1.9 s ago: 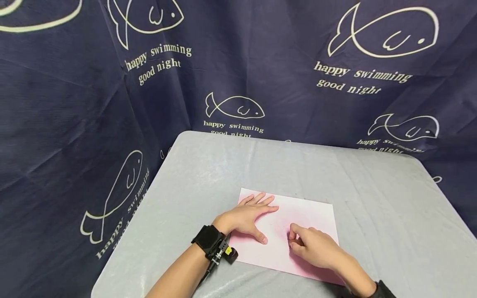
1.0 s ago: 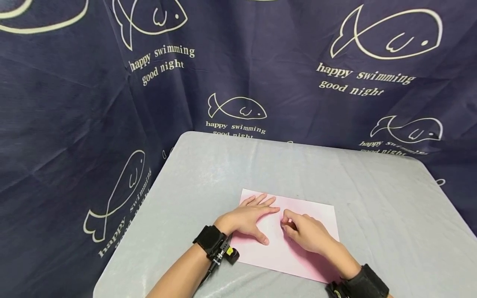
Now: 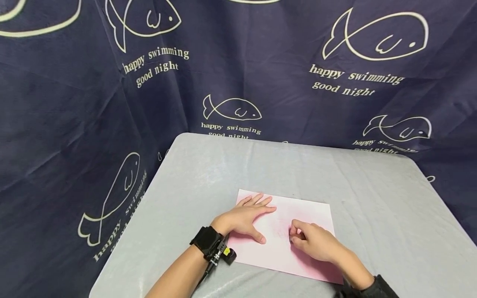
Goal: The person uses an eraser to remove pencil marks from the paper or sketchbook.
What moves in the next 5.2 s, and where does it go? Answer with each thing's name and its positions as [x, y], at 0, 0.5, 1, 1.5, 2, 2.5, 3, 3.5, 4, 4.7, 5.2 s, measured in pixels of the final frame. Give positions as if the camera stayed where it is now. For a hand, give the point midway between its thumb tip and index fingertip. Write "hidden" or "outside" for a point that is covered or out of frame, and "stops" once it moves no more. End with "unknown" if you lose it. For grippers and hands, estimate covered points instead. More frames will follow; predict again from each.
small eraser with brown sleeve: [295, 237] [283, 220] [287, 233] [292, 240] [289, 222] [289, 227] [295, 238] [295, 238] [288, 221] [292, 228] [300, 235]
right hand: [291, 242] [278, 224] [284, 237] [288, 245] [284, 227] [286, 231] [294, 244] [293, 243] [286, 224] [293, 233] [300, 242]

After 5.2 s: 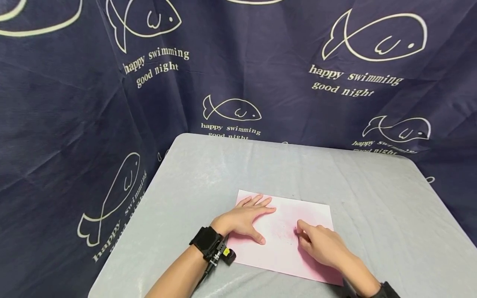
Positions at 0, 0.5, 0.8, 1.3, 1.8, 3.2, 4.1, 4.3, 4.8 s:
small eraser with brown sleeve: [300, 235] [290, 224] [287, 227] [302, 231] [303, 230] [306, 233] [280, 225] [285, 227] [305, 232]
right hand: [300, 241] [285, 228] [281, 232] [298, 235] [298, 234] [303, 239] [274, 230] [281, 233] [301, 237]

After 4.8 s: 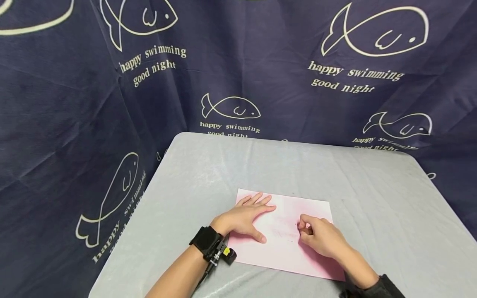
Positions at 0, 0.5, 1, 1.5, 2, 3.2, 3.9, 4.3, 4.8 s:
small eraser with brown sleeve: [305, 231] [291, 224] [289, 227] [305, 231] [287, 225] [300, 234] [282, 229] [279, 232] [294, 236]
right hand: [301, 236] [286, 229] [286, 232] [303, 238] [282, 230] [298, 242] [277, 234] [275, 238] [291, 243]

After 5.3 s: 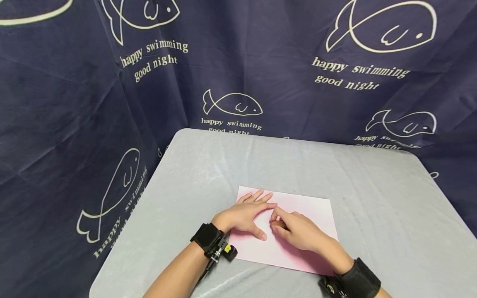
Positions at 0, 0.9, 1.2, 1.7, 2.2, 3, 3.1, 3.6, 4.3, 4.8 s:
small eraser with brown sleeve: [277, 223] [295, 232] [290, 225] [283, 224] [294, 228] [312, 230] [312, 229] [286, 218] [297, 224] [309, 226]
right hand: [272, 230] [293, 239] [284, 231] [277, 230] [289, 235] [307, 237] [306, 235] [280, 223] [292, 230] [307, 232]

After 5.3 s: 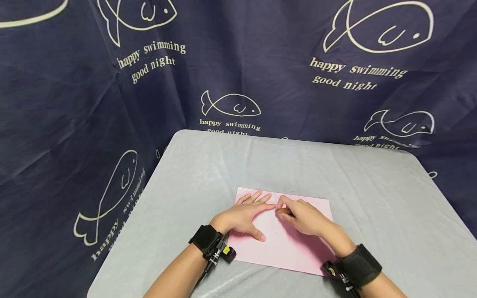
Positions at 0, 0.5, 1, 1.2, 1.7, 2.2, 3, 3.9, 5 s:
small eraser with brown sleeve: [283, 211] [283, 212] [300, 216] [303, 216] [281, 212] [274, 218] [275, 211] [270, 213] [315, 204]
right hand: [278, 216] [279, 219] [296, 222] [299, 222] [277, 216] [270, 223] [272, 215] [266, 216] [311, 205]

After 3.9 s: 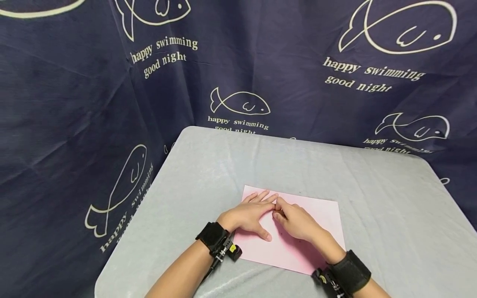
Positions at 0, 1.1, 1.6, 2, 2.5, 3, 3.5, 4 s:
small eraser with brown sleeve: [278, 213] [323, 206] [325, 207] [306, 213] [311, 212] [317, 202] [304, 206] hidden
right hand: [274, 216] [320, 207] [321, 210] [302, 217] [308, 216] [312, 206] [301, 209] unknown

